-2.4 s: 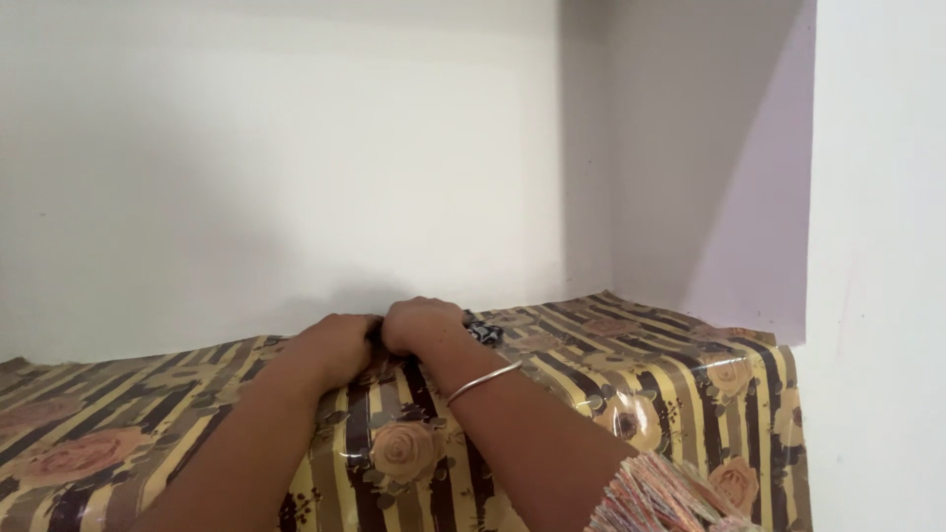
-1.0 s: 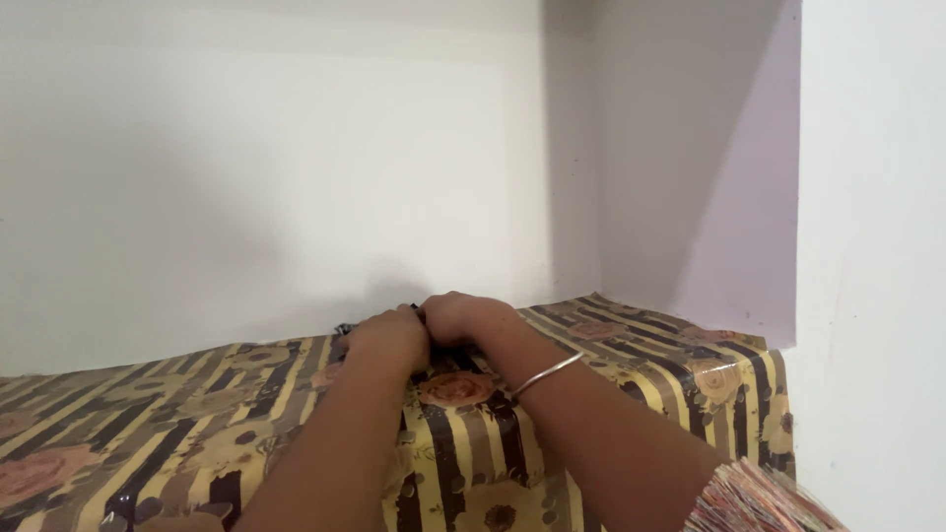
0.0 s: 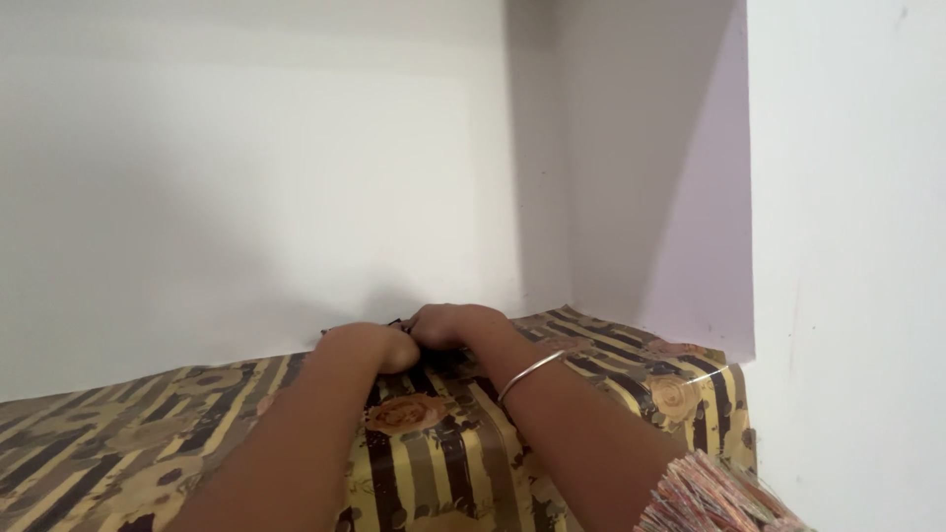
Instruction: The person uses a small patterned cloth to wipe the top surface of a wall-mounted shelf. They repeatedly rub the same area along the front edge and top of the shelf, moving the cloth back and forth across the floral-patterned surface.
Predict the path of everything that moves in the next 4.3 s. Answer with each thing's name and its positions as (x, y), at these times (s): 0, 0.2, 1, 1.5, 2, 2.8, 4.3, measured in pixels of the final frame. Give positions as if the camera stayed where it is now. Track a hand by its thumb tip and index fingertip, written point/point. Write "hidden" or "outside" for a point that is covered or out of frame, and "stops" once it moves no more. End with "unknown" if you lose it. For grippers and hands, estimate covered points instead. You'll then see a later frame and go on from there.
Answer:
small black-and-white patterned cloth: (411, 334) (428, 335) (466, 331) (483, 330) (514, 331) (540, 332) (566, 347)
left hand: (415, 352)/(408, 325) (423, 353)/(422, 333) (457, 349)/(452, 328) (504, 360)/(493, 356) (527, 350)/(520, 329) (532, 362)/(524, 366) (549, 355)/(538, 352)
right hand: (412, 334)/(413, 335) (436, 331)/(443, 335) (482, 334)/(473, 333) (503, 329)/(499, 330) (533, 344)/(539, 333) (551, 331)/(553, 333) (546, 313)/(549, 324)

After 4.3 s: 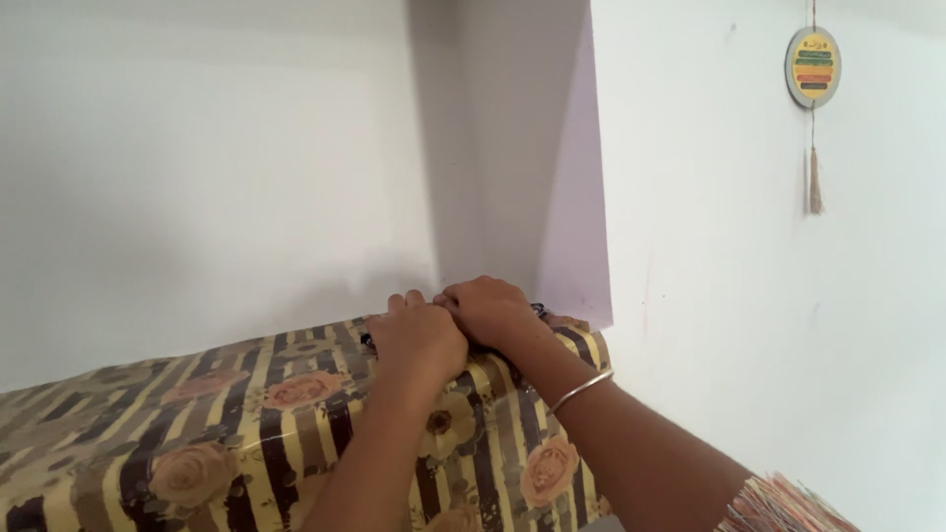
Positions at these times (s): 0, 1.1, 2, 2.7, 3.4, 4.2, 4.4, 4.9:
small black-and-white patterned cloth: (461, 328) (451, 321) (403, 340) (281, 373) (280, 373) (275, 351) (279, 345) (266, 332)
left hand: (442, 337)/(435, 335) (441, 343)/(422, 343) (377, 310)/(389, 307) (234, 350)/(228, 403) (256, 346)/(226, 381) (244, 334)/(233, 341) (253, 346)/(243, 352) (262, 348)/(237, 371)
right hand: (440, 296)/(447, 307) (434, 309)/(447, 315) (402, 323)/(396, 319) (246, 373)/(260, 351) (274, 364)/(281, 363) (281, 342)/(282, 337) (284, 346)/(274, 337) (272, 340)/(286, 319)

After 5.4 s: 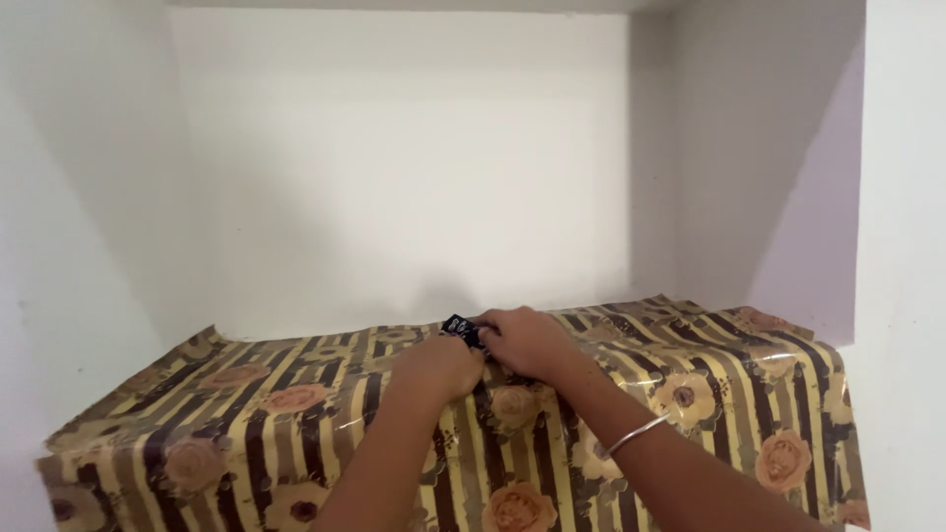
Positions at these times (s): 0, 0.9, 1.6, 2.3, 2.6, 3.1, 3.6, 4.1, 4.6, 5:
small black-and-white patterned cloth: (463, 332) (425, 357) (369, 362) (291, 361) (247, 369) (233, 375) (247, 362) (264, 365) (283, 361) (290, 392)
left hand: (472, 352)/(453, 370) (411, 361)/(414, 364) (343, 358)/(349, 327) (262, 370)/(260, 371) (213, 384)/(220, 376) (197, 382)/(209, 375) (226, 379)/(231, 348) (246, 373)/(249, 349) (258, 346)/(253, 318) (258, 370)/(250, 336)
right hand: (484, 331)/(480, 325) (437, 365)/(444, 356) (363, 378)/(373, 360) (294, 380)/(291, 360) (254, 384)/(258, 364) (244, 380)/(239, 371) (251, 366)/(254, 359) (270, 364)/(264, 355) (273, 331)/(277, 332) (276, 348)/(279, 350)

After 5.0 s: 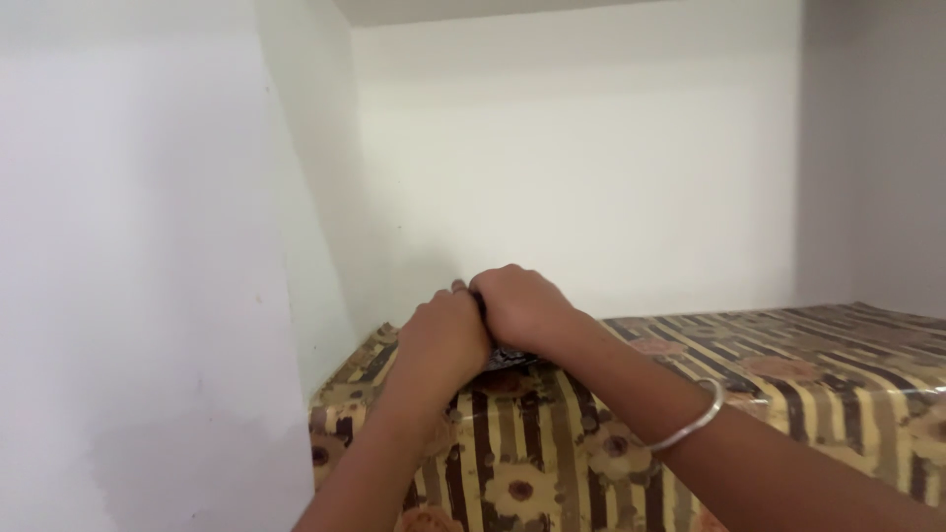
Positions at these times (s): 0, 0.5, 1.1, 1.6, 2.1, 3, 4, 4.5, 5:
small black-and-white patterned cloth: (497, 349) (526, 363) (511, 357) (499, 345) (496, 355) (431, 398) (419, 340) (424, 336) (428, 335)
left hand: (472, 325)/(457, 296) (508, 374)/(500, 369) (493, 358)/(489, 357) (482, 350)/(482, 346) (482, 347)/(477, 337) (421, 404)/(409, 430) (411, 351)/(409, 354) stops
right hand: (489, 306)/(486, 309) (537, 370)/(530, 363) (517, 342)/(513, 341) (506, 335)/(501, 333) (493, 333)/(496, 334) (436, 399)/(455, 405) (421, 348)/(427, 342) (431, 342)/(431, 339) (431, 343)/(434, 347)

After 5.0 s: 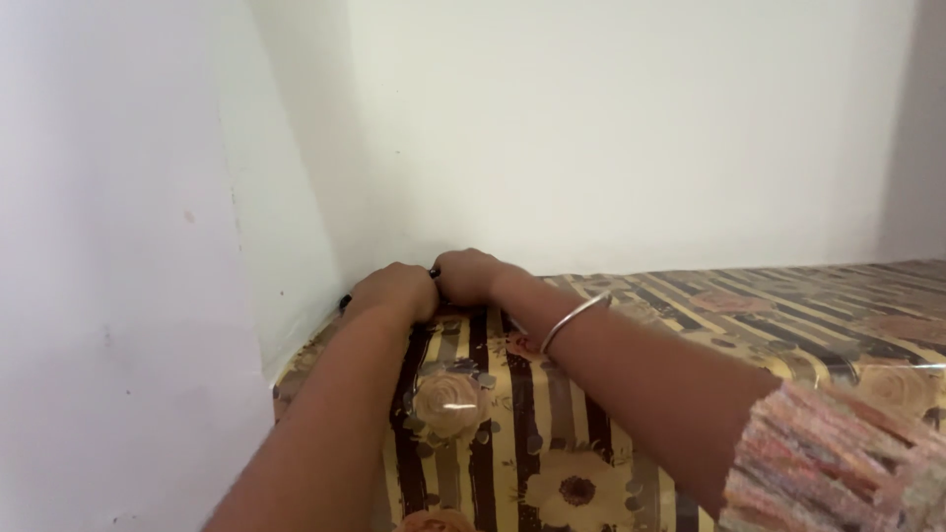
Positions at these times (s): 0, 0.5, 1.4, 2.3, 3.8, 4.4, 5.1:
small black-and-white patterned cloth: (435, 278) (475, 224) (594, 308) (548, 282) (784, 303) (720, 256) (688, 258)
left hand: (416, 298)/(416, 299) (455, 236)/(449, 243) (566, 304)/(567, 301) (529, 283)/(527, 277) (747, 299)/(743, 301) (694, 255)/(688, 251) (669, 249)/(662, 246)
right hand: (439, 288)/(442, 294) (479, 228)/(490, 230) (606, 296)/(599, 296) (558, 284)/(557, 280) (797, 296)/(798, 307) (726, 265)/(700, 256) (703, 260)/(686, 265)

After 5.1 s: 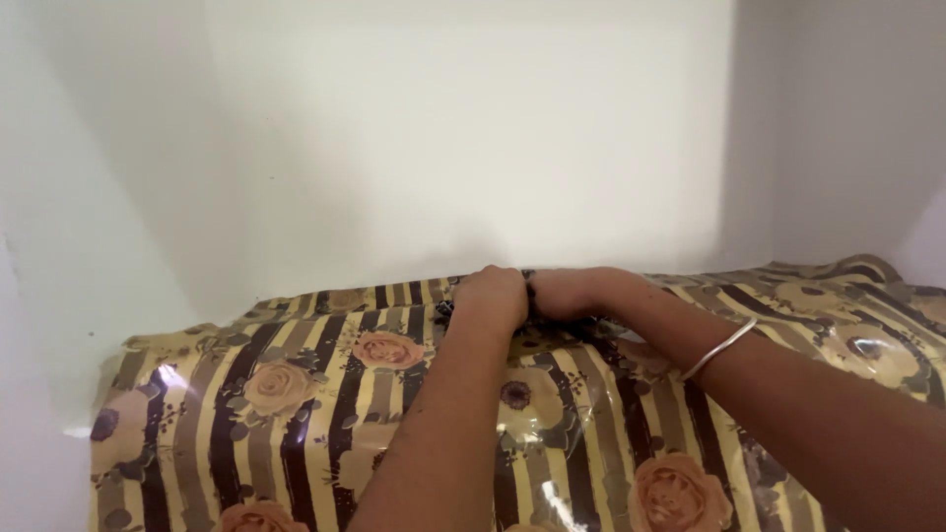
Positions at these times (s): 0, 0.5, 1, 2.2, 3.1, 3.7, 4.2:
small black-and-white patterned cloth: (528, 306) (532, 307) (526, 316) (514, 316) (540, 306) (508, 288) (511, 288)
left hand: (508, 300)/(507, 296) (514, 309)/(512, 305) (509, 327)/(505, 327) (498, 328)/(497, 329) (533, 309)/(503, 327) (502, 309)/(488, 319) (519, 300)/(519, 273)
right hand: (537, 308)/(530, 311) (535, 311)/(530, 308) (530, 326)/(522, 305) (521, 320)/(518, 306) (566, 312)/(569, 307) (512, 301)/(513, 283) (516, 305)/(513, 289)

